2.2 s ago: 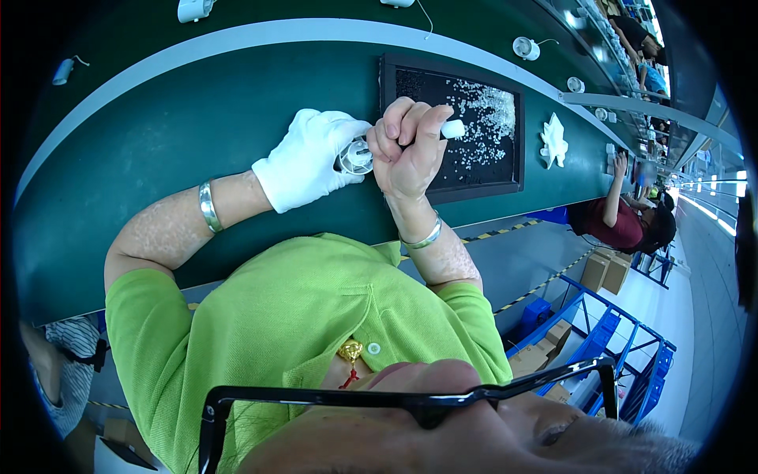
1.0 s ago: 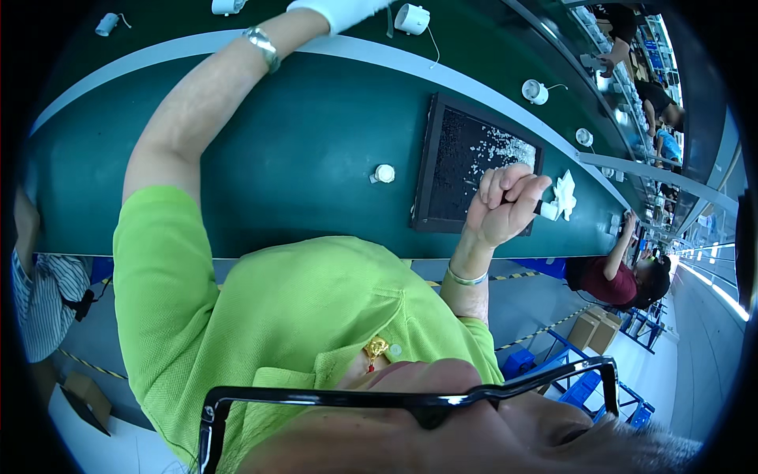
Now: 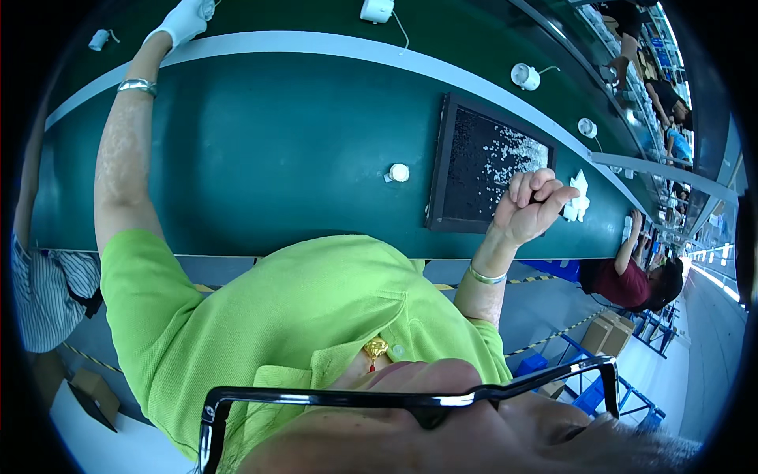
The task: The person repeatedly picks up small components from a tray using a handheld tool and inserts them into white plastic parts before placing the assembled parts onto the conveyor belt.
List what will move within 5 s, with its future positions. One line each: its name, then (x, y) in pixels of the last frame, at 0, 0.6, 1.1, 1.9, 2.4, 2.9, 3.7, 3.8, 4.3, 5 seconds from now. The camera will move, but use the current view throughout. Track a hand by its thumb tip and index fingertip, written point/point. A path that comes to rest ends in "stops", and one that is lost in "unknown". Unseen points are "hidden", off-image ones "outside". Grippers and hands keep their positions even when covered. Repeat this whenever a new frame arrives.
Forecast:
black and white handheld insertion tool: (540, 198) (549, 216) (533, 183) (528, 175) (531, 182) (527, 177) (540, 185) stops
white round plastic housing with wire: (206, 9) (221, 4) outside stops
left hand: (206, 18)/outside (197, 12)/outside (436, 102)/(449, 73) (432, 114)/(446, 89) (433, 114)/(447, 89) unknown
right hand: (580, 199)/(543, 199) (584, 238)/(550, 210) (543, 166)/(526, 171) (531, 155)/(520, 161) (539, 160)/(522, 169) (531, 156)/(517, 164) (562, 180)/(536, 176) stops

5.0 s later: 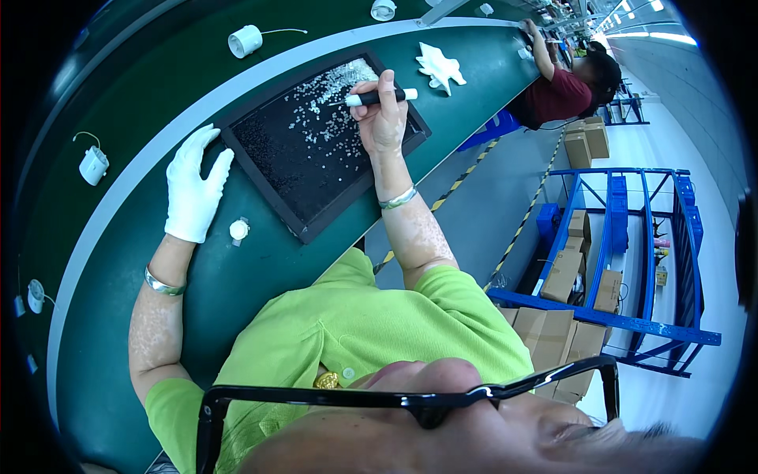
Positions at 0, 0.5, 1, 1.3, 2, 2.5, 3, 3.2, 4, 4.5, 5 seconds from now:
black and white handheld insertion tool: (377, 97) (378, 100) (380, 100) (382, 101) (382, 102) (382, 102) (383, 102) (384, 104) (387, 102) stops
left hand: (220, 157)/(216, 135) (225, 155)/(214, 134) (221, 151)/(214, 131) (220, 149)/(212, 127) (216, 149)/(212, 133) (215, 150)/(213, 134) (215, 150)/(214, 136) (215, 150)/(213, 136) (188, 139)/(194, 120) (222, 163)/(212, 93) (399, 256)/(478, 243)
right hand: (396, 74)/(362, 92) (397, 76)/(364, 94) (403, 77)/(367, 93) (404, 77)/(370, 93) (405, 78)/(373, 93) (404, 79)/(372, 95) (406, 81)/(374, 96) (408, 82)/(376, 97) (412, 81)/(382, 95) stops

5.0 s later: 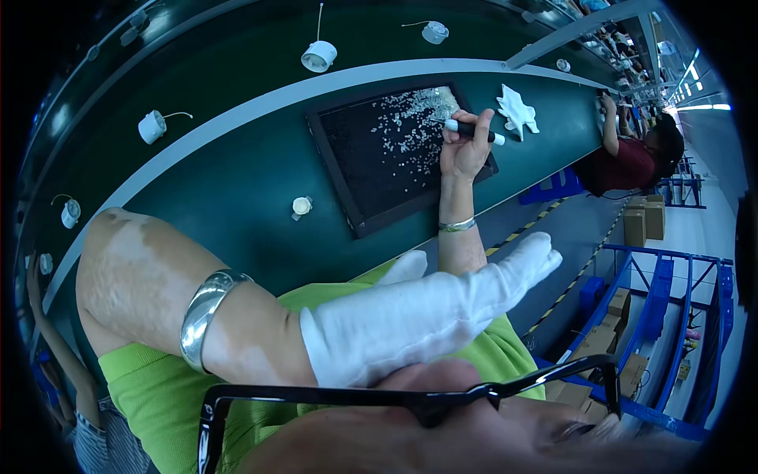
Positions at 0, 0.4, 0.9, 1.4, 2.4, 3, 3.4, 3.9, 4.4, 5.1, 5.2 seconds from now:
black and white handheld insertion tool: (470, 130) (463, 126) (473, 133) (474, 139) (478, 133) (391, 152) (367, 166) (391, 153) (435, 150) (482, 105) (485, 113)
white round plastic housing with wire: (435, 32) (435, 32) (435, 32) (418, 27) (311, 174) (290, 207) (292, 206) (290, 192) (214, 85) (153, 116) (153, 116)
left hand: (445, 262)/(520, 267) (389, 252)/(460, 237) (401, 285)/(426, 252) (410, 44)/(407, 9) (316, 195)/(320, 142) (316, 224)/(316, 182) (316, 226)/(317, 183) (316, 205)/(310, 166) (222, 59)/(202, 60) (298, 137)/(294, 121) (296, 139)/(295, 122)
right hand: (496, 116)/(465, 121) (494, 116)/(463, 120) (502, 124)/(471, 125) (501, 131)/(472, 131) (509, 124)/(474, 124) (438, 119)/(383, 149) (411, 128)/(355, 168) (439, 122)/(381, 150) (484, 131)/(429, 144) (518, 102)/(483, 99) (519, 107)/(488, 103)

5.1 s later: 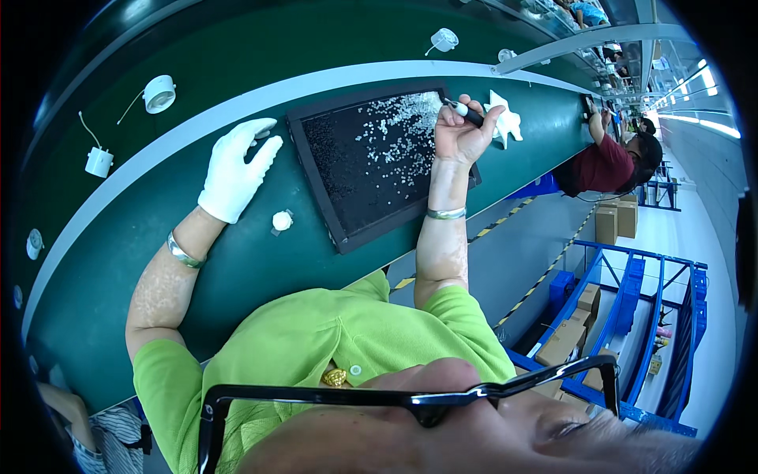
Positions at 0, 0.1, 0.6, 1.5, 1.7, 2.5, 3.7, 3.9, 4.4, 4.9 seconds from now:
black and white handheld insertion tool: (471, 115) (474, 123) (471, 115) (472, 119) (470, 115) (463, 113) (453, 108) (450, 114) (392, 129) (390, 133)
white round plastic housing with wire: (444, 39) (444, 39) (444, 39) (444, 39) (444, 39) (393, 39) (288, 223) (288, 218) (300, 199) (310, 192)
left hand: (277, 145)/(273, 125) (275, 146)/(274, 127) (275, 153)/(275, 134) (273, 154)/(275, 135) (281, 139)/(278, 110) (376, 44)/(380, 24) (295, 237)/(293, 191) (304, 232)/(302, 189) (312, 221)/(312, 178) (307, 221)/(314, 169)
right hand: (508, 114)/(474, 109) (509, 119)/(478, 114) (486, 120)/(479, 106) (502, 121)/(477, 107) (501, 121)/(475, 105) (494, 112)/(467, 104) (484, 103)/(450, 96) (490, 112)/(450, 105) (435, 106)/(387, 129) (434, 112)/(388, 131)

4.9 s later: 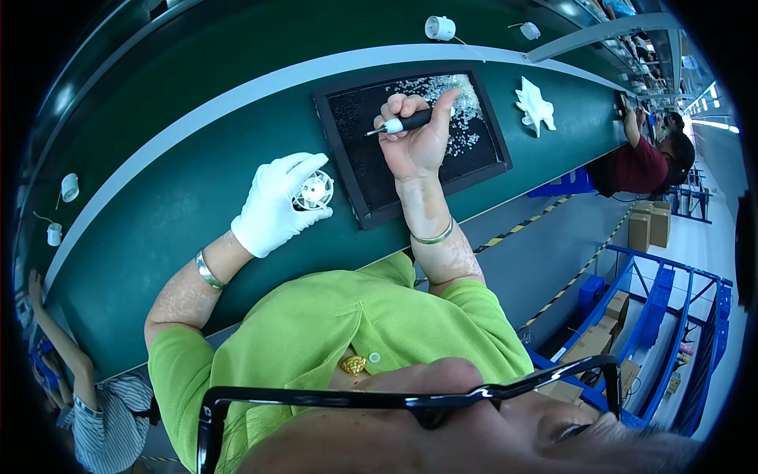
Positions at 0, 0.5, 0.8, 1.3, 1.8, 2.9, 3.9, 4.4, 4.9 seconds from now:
black and white handheld insertion tool: (413, 120) (413, 123) (404, 119) (411, 121) (412, 124) (413, 125) (415, 104) stops
white round plastic housing with wire: (313, 190) (275, 109) (188, 68) (46, 202) stops
left hand: (320, 218)/(325, 161) (269, 109)/(262, 94) (195, 51)/(182, 61) (227, 63)/(243, 61) (287, 121)/(292, 118) (292, 129)/(296, 121) (293, 129)/(296, 121) (296, 131)/(299, 121) (299, 135)/(301, 126)
right hand: (465, 97)/(411, 117) (463, 100)/(411, 121) (455, 97)/(401, 118) (457, 99)/(404, 120) (460, 101)/(411, 123) (461, 101)/(411, 121) (433, 98)/(417, 91) (422, 123)/(420, 89) (424, 123)/(417, 88)

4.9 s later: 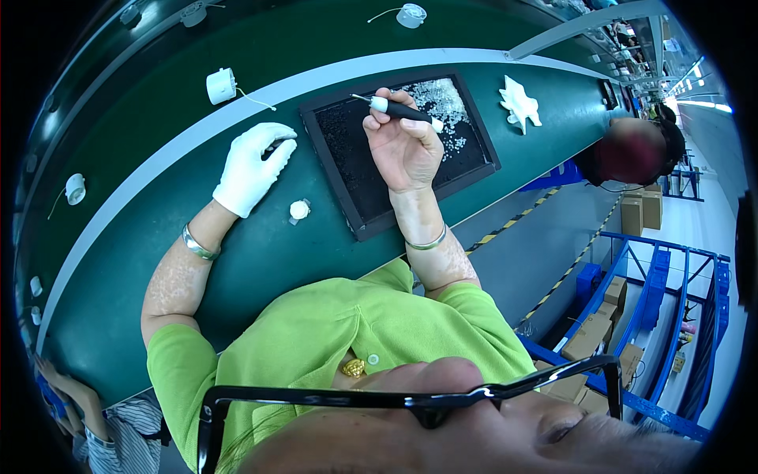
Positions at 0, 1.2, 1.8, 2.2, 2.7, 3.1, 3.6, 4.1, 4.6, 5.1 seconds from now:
black and white handheld insertion tool: (402, 113) (400, 113) (385, 117) (389, 118) (393, 116) (386, 116) (383, 118) (391, 119) (404, 117) (389, 114)
white round plastic housing with wire: (411, 15) (411, 15) (361, 18) (330, 50) (306, 64) (297, 56) (274, 41) (253, 47) stops
left hand: (290, 147)/(291, 138) (344, 62)/(341, 23) (364, 34)/(354, 11) (335, 65)/(334, 33) (313, 77)/(312, 44) (318, 62)/(296, 42) (292, 20)/(267, 29) (268, 78)/(258, 67) (274, 110)/(269, 103) (259, 153)/(246, 133)
right hand: (410, 128)/(400, 95) (452, 112)/(400, 98) (427, 104)/(382, 106) (427, 100)/(389, 107) (432, 100)/(394, 104) (419, 98)/(384, 107) (417, 100)/(380, 109) (428, 101)/(391, 107) (442, 99)/(405, 102) (430, 101)/(383, 98)

